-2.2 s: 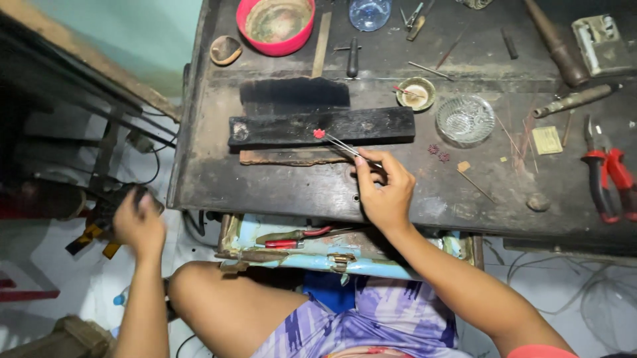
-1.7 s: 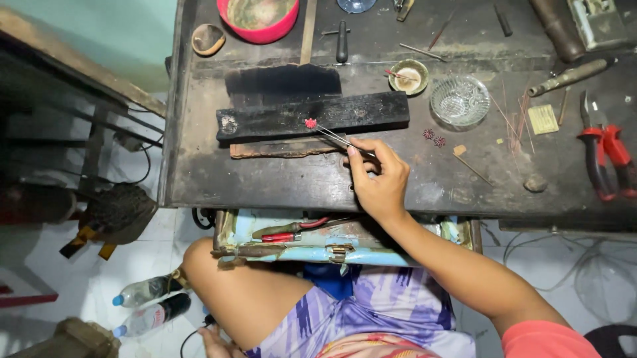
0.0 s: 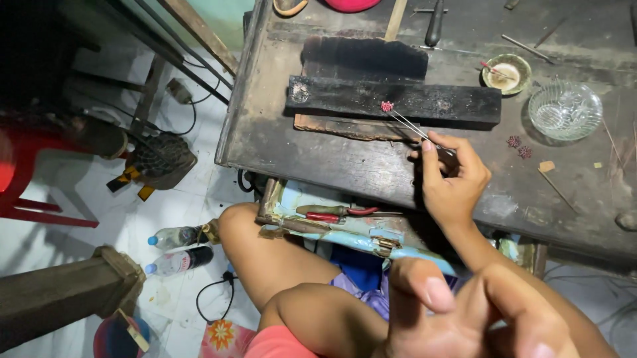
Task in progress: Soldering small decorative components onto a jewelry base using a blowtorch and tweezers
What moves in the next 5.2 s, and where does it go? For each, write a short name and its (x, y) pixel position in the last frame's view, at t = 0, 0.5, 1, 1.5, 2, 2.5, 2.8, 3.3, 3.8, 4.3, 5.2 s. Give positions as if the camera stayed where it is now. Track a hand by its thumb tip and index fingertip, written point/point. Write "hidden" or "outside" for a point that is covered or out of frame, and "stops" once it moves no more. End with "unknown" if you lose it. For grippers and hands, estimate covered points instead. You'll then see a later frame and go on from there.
metal tweezers: (418, 131) (418, 134) (420, 132) (418, 135) (410, 134) (348, 104) (350, 84) (360, 92) (361, 97) (403, 134) (485, 171)
small flower-shaped metal jewelry piece: (387, 106) (387, 109) (388, 107) (388, 105) (388, 105) (388, 105) (388, 105) (388, 107) (387, 107) (400, 90) (450, 129)
right hand: (429, 143)/(432, 138) (430, 144)/(431, 140) (431, 143)/(432, 139) (427, 145)/(431, 143) (415, 154)/(419, 163) (403, 159)/(403, 160) (405, 157)/(403, 162) (407, 156)/(403, 161) (409, 157)/(405, 165) (452, 174)/(436, 183) (474, 193)/(452, 201)

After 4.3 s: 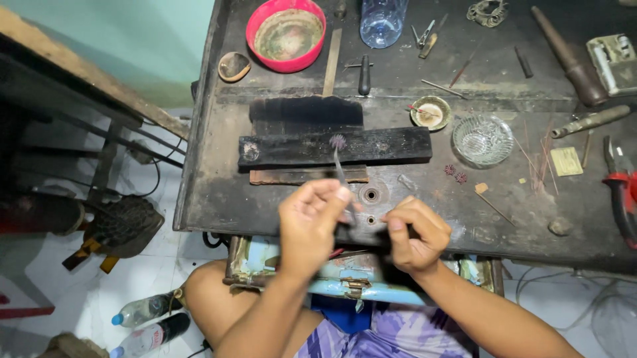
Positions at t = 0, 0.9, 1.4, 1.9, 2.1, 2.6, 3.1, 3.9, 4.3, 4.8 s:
metal tweezers: (343, 184) (413, 214) (413, 216) (416, 229) (415, 233) (414, 241) (406, 226) stops
small flower-shaped metal jewelry piece: (337, 142) (384, 174) (388, 177) (390, 168) (391, 170) (395, 177) (382, 185) (382, 189) (381, 174) (379, 172)
left hand: (349, 195)/(345, 189) (418, 221)/(406, 224) (420, 224)/(409, 225) (416, 228)/(406, 229) (415, 233)/(406, 234) (413, 240)/(405, 241) (411, 231)/(399, 234) (409, 231)/(398, 236) (406, 229)/(398, 231) (403, 230)/(395, 232)
right hand: (391, 217)/(382, 224) (419, 227)/(405, 235) (423, 241)/(408, 235) (402, 216)/(410, 235) (402, 213)/(410, 243) (398, 220)/(404, 241) (418, 242)/(399, 237) (411, 225)/(396, 237) (418, 244)/(399, 235) (416, 237)/(398, 236)

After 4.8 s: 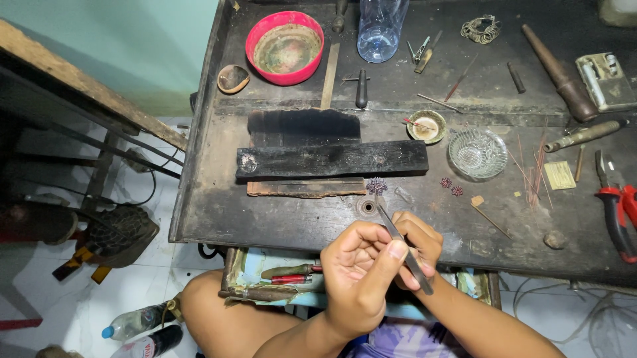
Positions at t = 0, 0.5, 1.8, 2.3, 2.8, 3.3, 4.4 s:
metal tweezers: (401, 245) (399, 245) (309, 164) (315, 141) (316, 144) (308, 132) (301, 161)
small flower-shaped metal jewelry piece: (376, 186) (376, 185) (340, 163) (330, 162) stops
left hand: (401, 245)/(393, 247) (398, 245)/(395, 248) (294, 157)/(301, 157) (311, 130)/(311, 137) (312, 133)/(309, 140) (295, 128)/(296, 133) (292, 160)/(295, 160)
right hand: (413, 251)/(395, 249) (407, 239)/(393, 249) (411, 260)/(385, 248) (403, 252)/(385, 244) (401, 249)/(383, 242) (399, 247)/(381, 243) (395, 252)/(376, 243)

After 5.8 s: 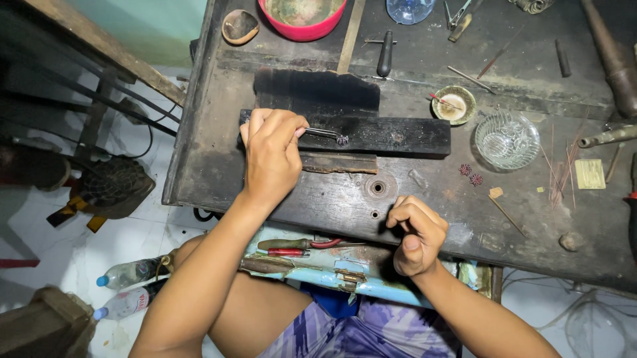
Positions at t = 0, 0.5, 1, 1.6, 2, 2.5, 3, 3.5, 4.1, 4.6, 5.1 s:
metal tweezers: (315, 130) (313, 132) (313, 138) (334, 204) stops
blowtorch with bent nozzle: (193, 50) (193, 50) (193, 50) (182, 115) (172, 172) (155, 266) (372, 262) (376, 259) (379, 282) (358, 271) (294, 240)
red lighter: (288, 252) (288, 252) (288, 252) (288, 252) (288, 252) (288, 252) hidden hidden (341, 211) (315, 196) (254, 198)
left hand: (299, 128)/(307, 132) (300, 129)/(307, 132) (298, 139)/(308, 141) (159, 152)/(157, 151) (188, 140)/(195, 144) (203, 282)/(208, 277) (303, 270)/(302, 261) (306, 267)/(291, 266) (339, 195)/(360, 217) (326, 200)/(335, 213) (299, 269)/(302, 260)
right hand: (411, 243)/(387, 228) (409, 245)/(385, 230) (409, 244)/(386, 230) (396, 245)/(383, 232) (342, 253)/(356, 251) (244, 325)/(237, 272) (362, 307)/(347, 282) (351, 316)/(378, 265) (349, 333)/(386, 289) (333, 326)/(366, 276) (301, 302)/(306, 248)

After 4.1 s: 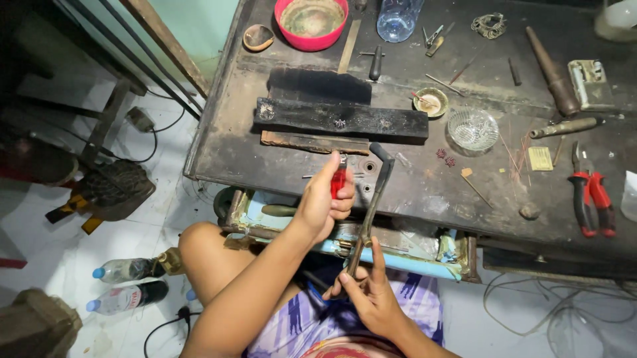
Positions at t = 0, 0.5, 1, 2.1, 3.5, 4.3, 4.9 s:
metal tweezers: (320, 176) (320, 176) (320, 176) (398, 170) (370, 143) stops
blowtorch with bent nozzle: (370, 214) (353, 207) (302, 185) (311, 174) stops
red lighter: (338, 180) (316, 171) (264, 171) stops
left hand: (338, 155)/(355, 176) (327, 164)/(334, 176) (303, 220)/(306, 216) (300, 216)/(299, 205) stops
right hand: (344, 281)/(375, 238) (330, 274)/(359, 229) (303, 250)/(309, 203) (406, 184)/(394, 185) (372, 148)/(377, 152) stops

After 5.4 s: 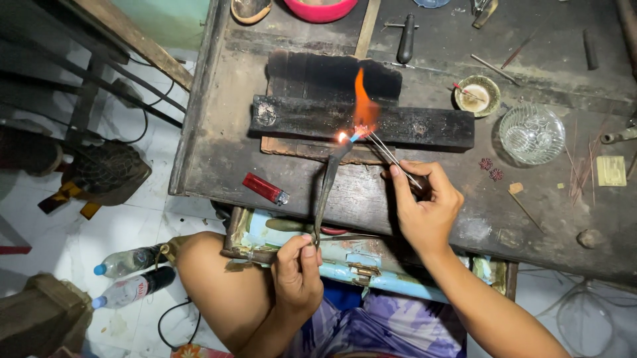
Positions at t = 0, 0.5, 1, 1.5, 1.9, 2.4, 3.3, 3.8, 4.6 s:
metal tweezers: (396, 162) (396, 160) (408, 146) (403, 146) stops
right hand: (398, 168)/(404, 169) (399, 165)/(405, 164) (413, 151)/(416, 150) (408, 152)/(411, 150) stops

